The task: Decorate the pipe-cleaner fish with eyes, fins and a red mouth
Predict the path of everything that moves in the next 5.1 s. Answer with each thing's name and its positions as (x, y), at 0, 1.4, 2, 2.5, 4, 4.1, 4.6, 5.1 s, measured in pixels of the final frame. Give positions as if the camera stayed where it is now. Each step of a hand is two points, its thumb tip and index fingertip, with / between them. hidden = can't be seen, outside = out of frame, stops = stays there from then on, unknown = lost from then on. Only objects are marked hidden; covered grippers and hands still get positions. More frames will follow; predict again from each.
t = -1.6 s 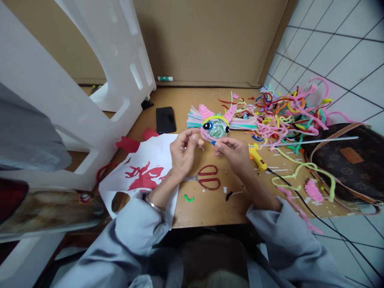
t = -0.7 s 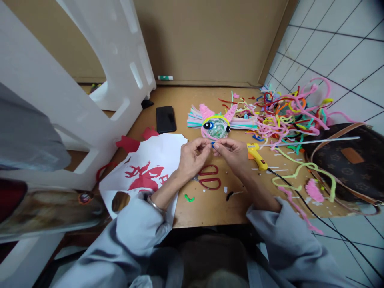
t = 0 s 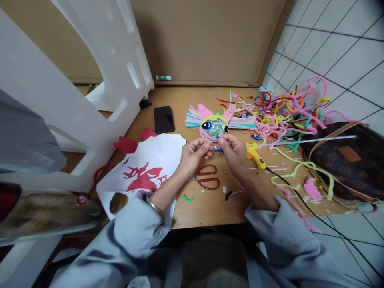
short blue pipe cleaner: (218, 150) (213, 144) (213, 143) (212, 145) (213, 149) (212, 150) (214, 150) (215, 152)
yellow hot glue gun: (256, 156) (256, 156) (256, 156) (256, 156) (256, 156) (256, 156) (247, 150) (251, 142)
left hand: (214, 144)/(211, 147) (219, 149)/(215, 150) (214, 143)/(211, 144) (214, 146)/(210, 149) (218, 148)/(210, 149) stops
right hand: (218, 139)/(217, 143) (215, 141)/(216, 143) (214, 141)/(215, 143) (210, 144)/(214, 145) (218, 140)/(217, 146) (231, 136)/(229, 141) (247, 155)/(254, 153) (248, 148)/(255, 148)

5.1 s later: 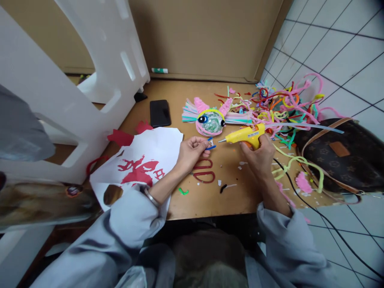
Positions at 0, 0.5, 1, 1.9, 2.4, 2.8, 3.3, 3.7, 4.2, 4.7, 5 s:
short blue pipe cleaner: (211, 146) (210, 146) (210, 146) (210, 146) (210, 146) (210, 146) (210, 146) (202, 135) (202, 134) (207, 138) (207, 139)
yellow hot glue gun: (246, 135) (242, 136) (241, 136) (242, 136) (241, 136) (241, 136) (244, 142) (253, 148) stops
left hand: (213, 141)/(207, 144) (211, 141)/(206, 144) (210, 141)/(206, 143) (211, 141)/(207, 144) (212, 141)/(207, 144) (212, 141)/(207, 144) (212, 140)/(205, 143) (204, 133)/(197, 136) (204, 133)/(199, 134) (208, 136)/(204, 143) (207, 137)/(205, 143)
right hand: (244, 142)/(250, 142) (242, 144)/(248, 144) (243, 145)/(250, 147) (245, 145)/(251, 146) (244, 146)/(250, 148) (244, 145)/(250, 146) (244, 148)/(252, 144) (214, 141)/(211, 142) (205, 131)/(210, 132) (207, 134)/(209, 136) (207, 135)/(208, 138)

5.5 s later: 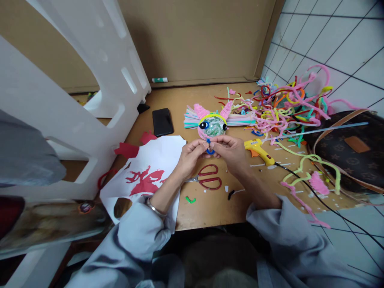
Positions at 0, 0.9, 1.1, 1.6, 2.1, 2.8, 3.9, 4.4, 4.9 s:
right hand: (209, 143)/(210, 144) (209, 144)/(211, 143) (209, 144)/(211, 144) (210, 143)/(211, 143) (209, 143)/(211, 143) (207, 144)/(210, 144) (212, 144)/(218, 151) (213, 145)/(214, 149) (213, 146)/(214, 149)

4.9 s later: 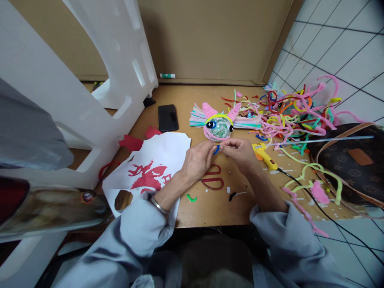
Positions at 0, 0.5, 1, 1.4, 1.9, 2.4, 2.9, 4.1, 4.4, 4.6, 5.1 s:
short blue pipe cleaner: (217, 149) (220, 143) (218, 141) (218, 142) (218, 142) (220, 140) (234, 130) (248, 119) (245, 122) (235, 127) (235, 127)
left hand: (215, 148)/(214, 154) (214, 140)/(211, 146) (218, 144)/(212, 141) (217, 145)/(214, 139) (216, 144)/(215, 138) (217, 143)/(213, 135) (215, 145)/(210, 139) (227, 140)/(222, 120) (231, 141)/(227, 120) (228, 141)/(225, 123) (228, 139)/(227, 124)
right hand: (219, 147)/(220, 150) (228, 141)/(228, 145) (226, 143)/(226, 145) (225, 143)/(225, 147) (224, 143)/(225, 147) (227, 141)/(228, 146) (241, 133)/(240, 135) (258, 120)/(256, 124) (252, 124)/(250, 128) (244, 128)/(243, 131) (243, 129)/(241, 132)

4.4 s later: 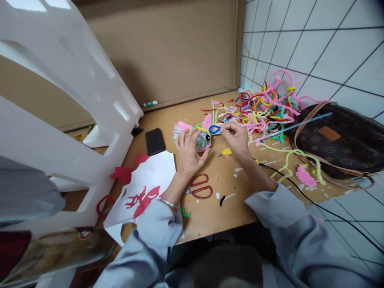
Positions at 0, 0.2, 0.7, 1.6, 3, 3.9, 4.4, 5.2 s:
short blue pipe cleaner: (214, 130) (208, 136) (209, 135) (199, 142) (200, 144) (196, 147) (198, 148) (200, 149)
yellow hot glue gun: (242, 155) (242, 155) (242, 155) (242, 155) (242, 155) (242, 155) (242, 155) (235, 150)
left hand: (209, 148)/(200, 131) (207, 149)/(199, 134) (205, 147)/(200, 136) (202, 144)/(201, 149) (201, 146)/(199, 150) (202, 146)/(200, 154) (204, 147)/(203, 152) (206, 149)/(204, 151)
right hand: (221, 130)/(220, 133) (216, 134)/(216, 137) (216, 136)/(215, 138) (207, 142)/(206, 144) (203, 146)/(208, 148) (204, 147)/(204, 150) (213, 138)/(215, 147) (234, 155)/(247, 151)

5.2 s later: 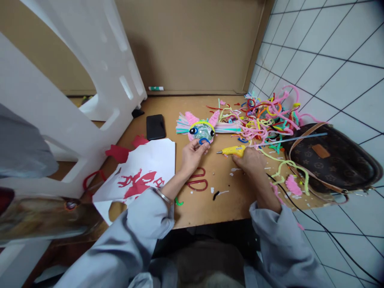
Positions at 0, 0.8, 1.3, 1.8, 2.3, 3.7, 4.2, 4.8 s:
short blue pipe cleaner: (204, 142) (207, 154) (209, 158) stops
yellow hot glue gun: (235, 150) (245, 143) (238, 147) (236, 148) (236, 148) (244, 146) stops
left hand: (211, 143)/(207, 145) (209, 155)/(210, 154) (207, 158)/(210, 155) (208, 159)/(211, 157) (208, 159)/(211, 157) (207, 158)/(211, 156) (206, 158)/(213, 154) (208, 157)/(214, 155)
right hand: (233, 155)/(244, 153) (239, 147)/(246, 143) (234, 151)/(239, 149) (235, 152)/(237, 148) (235, 152)/(237, 148) (239, 151)/(243, 152) (237, 149)/(244, 151) (239, 150)/(241, 147)

